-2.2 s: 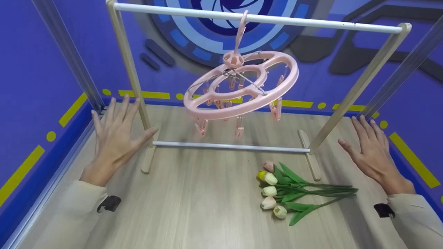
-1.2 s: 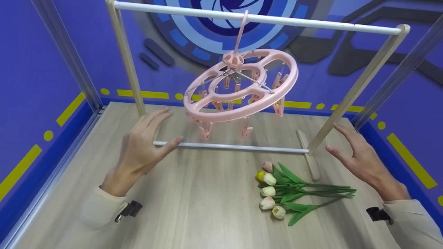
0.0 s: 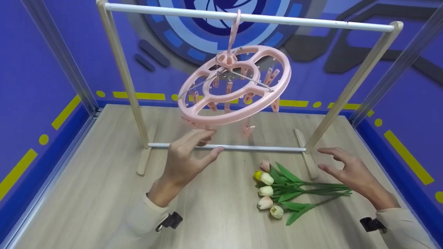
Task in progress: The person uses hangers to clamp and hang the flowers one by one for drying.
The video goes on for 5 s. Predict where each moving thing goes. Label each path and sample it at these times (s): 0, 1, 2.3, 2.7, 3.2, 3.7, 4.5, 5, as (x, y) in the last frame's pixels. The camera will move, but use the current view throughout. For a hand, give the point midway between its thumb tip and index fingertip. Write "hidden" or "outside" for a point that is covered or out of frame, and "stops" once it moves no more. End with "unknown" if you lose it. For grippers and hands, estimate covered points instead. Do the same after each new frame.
pink tulip: (301, 181) (301, 181) (301, 177) (308, 167) (304, 157) (293, 153) (270, 149) (260, 145)
left hand: (221, 143) (252, 134) (253, 129) (248, 132) (244, 132) (244, 130) (249, 131) (252, 133)
right hand: (319, 160) (315, 174) (317, 183) (324, 173) (320, 162) (310, 158) (288, 152) (278, 148)

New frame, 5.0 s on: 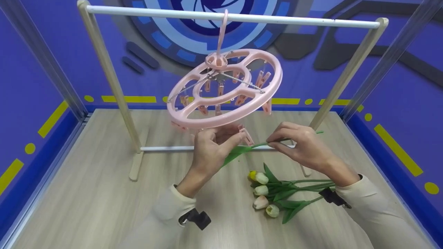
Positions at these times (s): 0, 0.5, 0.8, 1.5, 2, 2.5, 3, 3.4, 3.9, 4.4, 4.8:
pink tulip: (253, 146) (248, 145) (247, 144) (245, 145) (245, 145) (244, 145) (252, 143) (258, 140) (261, 140) (261, 139) (262, 136)
left hand: (245, 134) (246, 134) (246, 134) (245, 133) (245, 134) (244, 134) (229, 144) (211, 146) (221, 142) stops
right hand: (271, 148) (262, 146) (261, 146) (257, 147) (257, 148) (256, 148) (266, 143) (273, 141) (275, 141) (277, 140) (279, 137)

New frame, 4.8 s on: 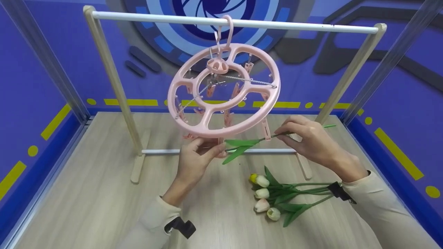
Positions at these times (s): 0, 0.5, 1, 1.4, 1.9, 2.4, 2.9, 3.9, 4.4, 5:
white tulip: (298, 184) (298, 184) (298, 184) (298, 184) (298, 184) (298, 184) (299, 184) (299, 175) (299, 167) (281, 168)
right hand: (279, 140) (283, 138) (290, 152) (301, 162) (314, 173) (317, 182) (313, 185) (318, 174) (319, 168) (304, 165)

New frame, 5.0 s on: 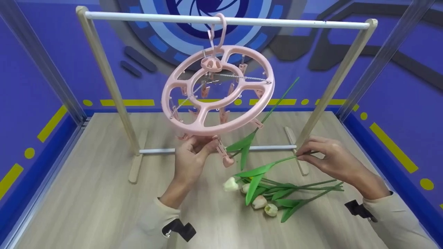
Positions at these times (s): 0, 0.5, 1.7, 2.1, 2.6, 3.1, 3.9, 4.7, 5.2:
white tulip: (274, 163) (252, 160) (231, 157) (231, 157) (231, 157) (235, 156) (248, 152) (251, 153) (253, 152)
left hand: (219, 142) (224, 142) (228, 142) (227, 142) (227, 143) (223, 146) (207, 153) (216, 149) (217, 150)
right hand: (299, 161) (277, 156) (251, 154) (250, 155) (249, 155) (254, 155) (271, 150) (275, 150) (277, 151)

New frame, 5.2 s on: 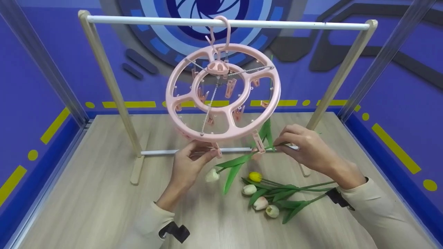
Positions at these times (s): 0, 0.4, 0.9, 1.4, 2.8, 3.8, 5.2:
white tulip: (253, 153) (252, 147) (249, 144) (257, 143) stops
white tulip: (287, 189) (287, 189) (287, 189) (287, 189) (287, 189) (286, 189) (265, 180)
right hand: (278, 151) (280, 147) (281, 141) (296, 133) (304, 173) (303, 190) (296, 174)

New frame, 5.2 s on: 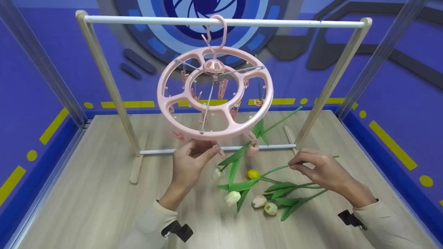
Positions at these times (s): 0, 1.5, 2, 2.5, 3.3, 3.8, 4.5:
white tulip: (262, 177) (243, 167) (237, 164) (235, 162) stops
left hand: (219, 148) (228, 148) (231, 149) (232, 149) (233, 149) (228, 149) (227, 148)
right hand: (293, 171) (273, 159) (265, 159) (259, 158) (253, 158) stops

